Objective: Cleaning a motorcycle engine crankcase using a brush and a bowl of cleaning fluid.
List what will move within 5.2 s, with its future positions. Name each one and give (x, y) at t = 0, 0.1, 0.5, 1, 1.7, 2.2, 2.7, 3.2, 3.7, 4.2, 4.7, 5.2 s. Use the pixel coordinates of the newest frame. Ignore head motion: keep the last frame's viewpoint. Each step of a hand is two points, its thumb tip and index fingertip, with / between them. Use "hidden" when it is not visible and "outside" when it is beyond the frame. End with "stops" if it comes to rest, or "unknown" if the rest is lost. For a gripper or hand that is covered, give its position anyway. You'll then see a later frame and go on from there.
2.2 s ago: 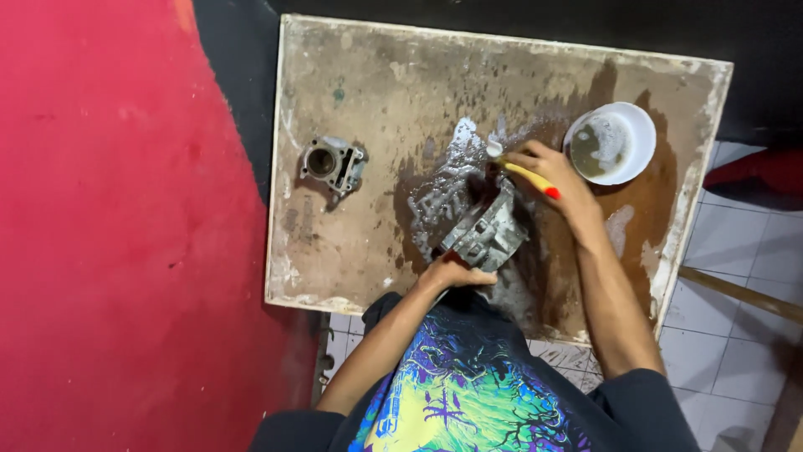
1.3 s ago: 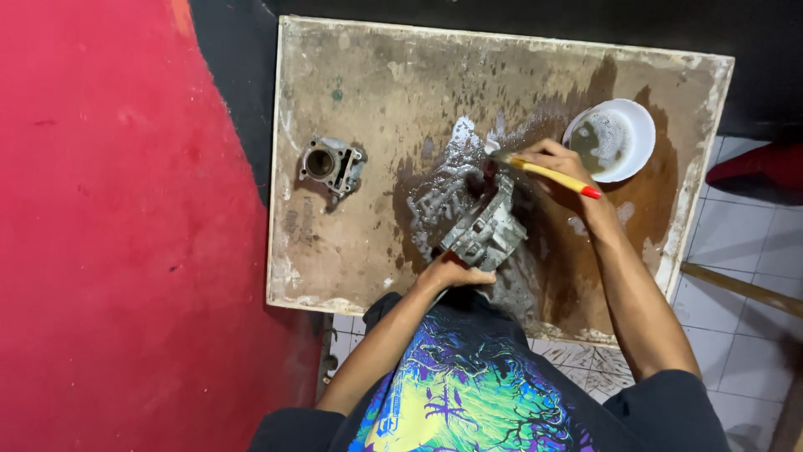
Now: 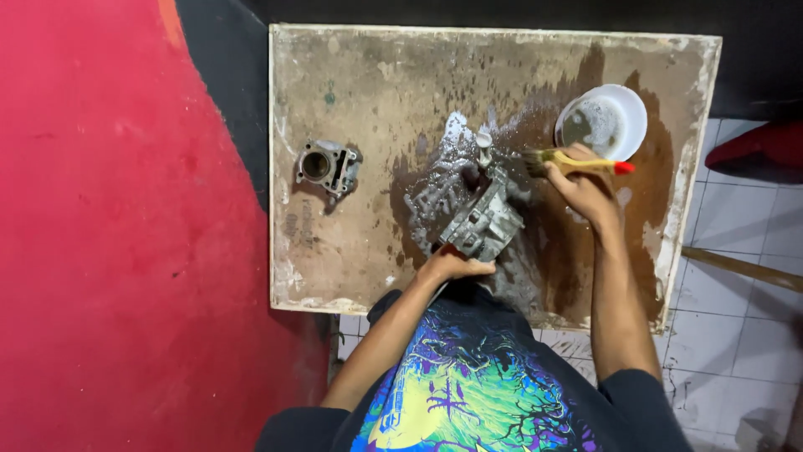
gray metal crankcase: (483, 218) (482, 217) (479, 222) (478, 221) (472, 223) (478, 217) (465, 207) stops
yellow brush with red tip: (575, 163) (576, 192) (539, 223) (517, 215) (547, 215) (543, 189) (534, 194) (554, 185) (541, 211) (523, 215) (516, 218) (523, 220)
left hand: (492, 271)/(490, 244) (492, 270)/(489, 233) (490, 271)/(491, 255) (487, 273)/(488, 257) (478, 252)/(483, 252) (486, 272)/(482, 248) (477, 258)/(474, 236) (480, 262)/(476, 233) (476, 264)/(474, 240) (481, 258)/(483, 241) (484, 255)/(490, 226) (477, 261)/(476, 237)
right hand: (543, 170)/(545, 166) (546, 187)/(548, 181) (502, 232)/(501, 229) (504, 209)/(505, 206) (525, 206)/(522, 201) (522, 187)/(517, 200) (514, 195)/(508, 202) (537, 171)/(534, 166) (526, 197)/(528, 195) (513, 203)/(516, 191) (511, 203)/(509, 189) (511, 208)/(496, 202)

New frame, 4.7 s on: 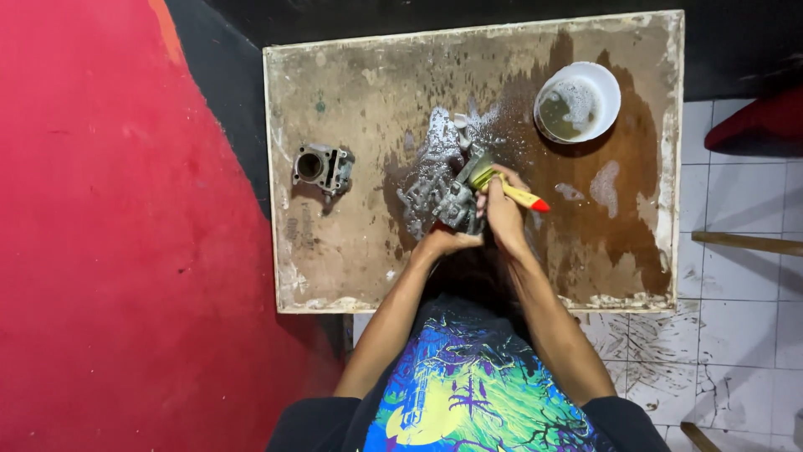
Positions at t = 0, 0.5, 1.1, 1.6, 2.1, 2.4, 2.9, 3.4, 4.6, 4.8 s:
yellow brush with red tip: (506, 190) (513, 191) (527, 188) (523, 188) (526, 180) (495, 198) (528, 194) (547, 207) (516, 216) (528, 199)
left hand: (483, 233)/(485, 206) (479, 246)/(476, 224) (479, 247)/(476, 225) (480, 247)/(474, 227) (467, 246)/(464, 227) (472, 251)/(472, 222) (478, 257)/(475, 235) (449, 221)/(452, 223) (474, 243)/(470, 228) (479, 240)/(476, 218)
right hand: (499, 175)/(496, 164) (499, 181)/(486, 179) (512, 179)/(499, 173) (518, 175)/(506, 171) (512, 163)/(505, 158) (481, 181)/(471, 177) (506, 190)/(491, 192) (518, 192)/(502, 193) (503, 196)/(496, 187) (511, 184)/(505, 174)

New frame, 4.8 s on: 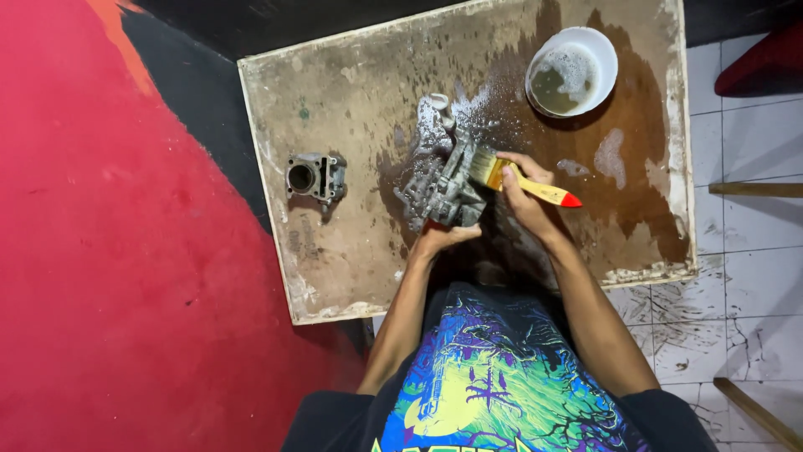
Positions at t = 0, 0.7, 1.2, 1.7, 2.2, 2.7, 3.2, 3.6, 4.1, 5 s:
gray metal crankcase: (457, 180) (457, 163) (464, 169) (468, 166) (466, 168) (464, 165) (464, 162) (463, 165) (468, 168) (466, 172)
yellow brush with red tip: (522, 183) (519, 198) (495, 223) (508, 231) (497, 221) (500, 215) (492, 215) (498, 216) (487, 222) (496, 205)
left hand: (479, 228)/(475, 205) (477, 212)/(477, 204) (462, 206)/(455, 176) (436, 181)/(446, 167) (433, 184)/(450, 165) (432, 186)/(450, 168) (434, 188)/(453, 174) (436, 186)/(454, 174) (439, 185)/(448, 173) (440, 189)/(445, 172)
right hand: (502, 170)/(495, 159) (508, 177)/(504, 168) (487, 209)/(486, 189) (490, 212)/(488, 199) (479, 215)/(480, 189) (488, 201)/(485, 185) (487, 195)/(483, 182) (485, 200)/(481, 187) (472, 213)/(474, 187) (483, 206)/(495, 210)

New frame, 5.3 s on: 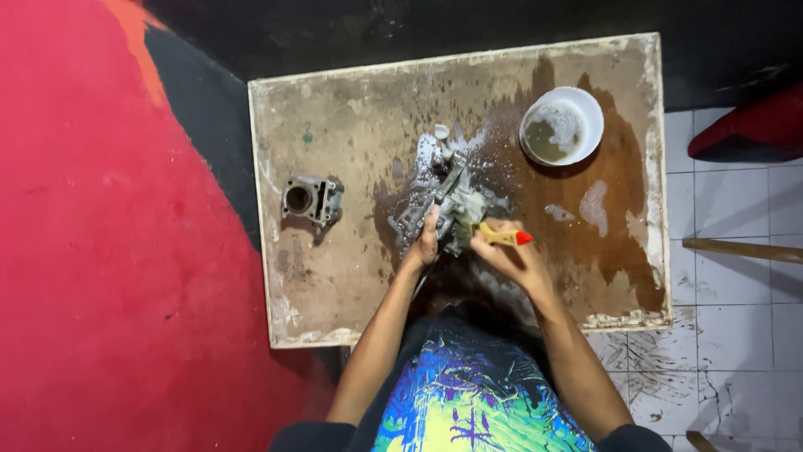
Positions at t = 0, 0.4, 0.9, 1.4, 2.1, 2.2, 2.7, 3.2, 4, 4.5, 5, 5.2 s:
yellow brush with red tip: (493, 235) (584, 156) (582, 136) (607, 162) (574, 203) (543, 228) (482, 264) (479, 257) (489, 244) (484, 248) (485, 246) (466, 261)
right hand: (482, 234)/(489, 238) (568, 150)/(569, 156) (573, 135)/(581, 136) (617, 150)/(602, 154) (577, 189)/(565, 180) (539, 216)/(539, 204) (465, 263)/(459, 243) (461, 250)/(459, 234) (470, 232)/(471, 227) (467, 238)/(467, 233) (468, 234)/(467, 229) (450, 250)/(450, 248)

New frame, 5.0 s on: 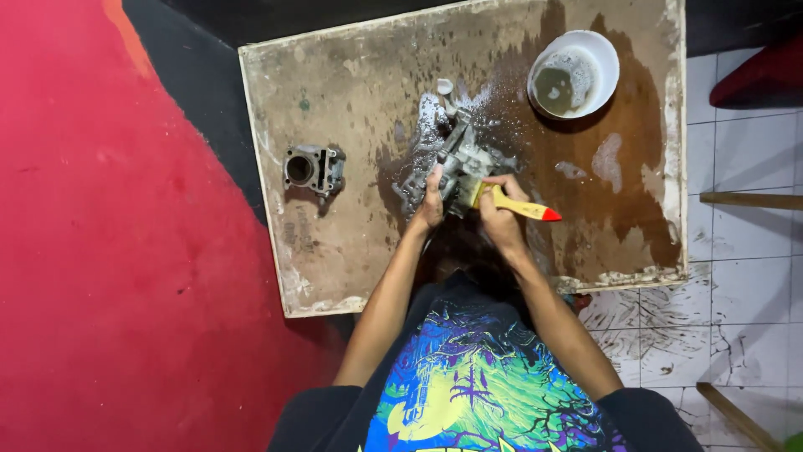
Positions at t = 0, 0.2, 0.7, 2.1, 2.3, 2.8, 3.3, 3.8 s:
yellow brush with red tip: (506, 203) (486, 220) (493, 216) (522, 162) (520, 151) (510, 147) (503, 217) (478, 240)
right hand: (487, 191)/(485, 186) (469, 209)/(468, 207) (477, 208)/(474, 207) (496, 161)/(496, 157) (503, 143)/(504, 138) (495, 142)/(496, 138) (493, 193)/(496, 188) (472, 211)/(477, 203)

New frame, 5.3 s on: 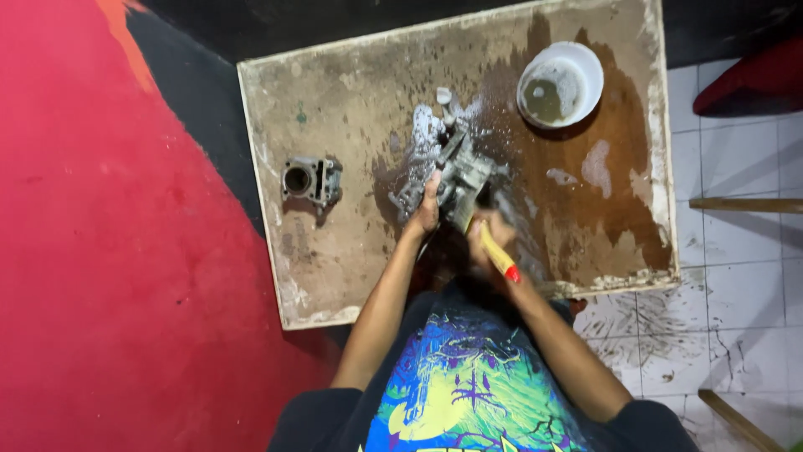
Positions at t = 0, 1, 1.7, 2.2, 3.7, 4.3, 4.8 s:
gray metal crankcase: (460, 173) (463, 171) (463, 164) (459, 163) (453, 180) (462, 201) (468, 205)
yellow brush with red tip: (487, 240) (483, 231) (497, 229) (534, 123) (546, 140) (551, 186) (545, 218)
left hand: (430, 177)/(441, 168) (433, 176)/(439, 164) (469, 216)/(463, 216) (469, 213)/(454, 214) (462, 229)/(453, 199) (447, 265)/(451, 234) (441, 215)/(435, 195)
right hand: (475, 222)/(476, 216) (474, 207)/(477, 204) (478, 203)/(477, 203) (522, 118)/(510, 124) (532, 123)/(528, 124) (541, 171)/(528, 173) (520, 193)/(520, 194)

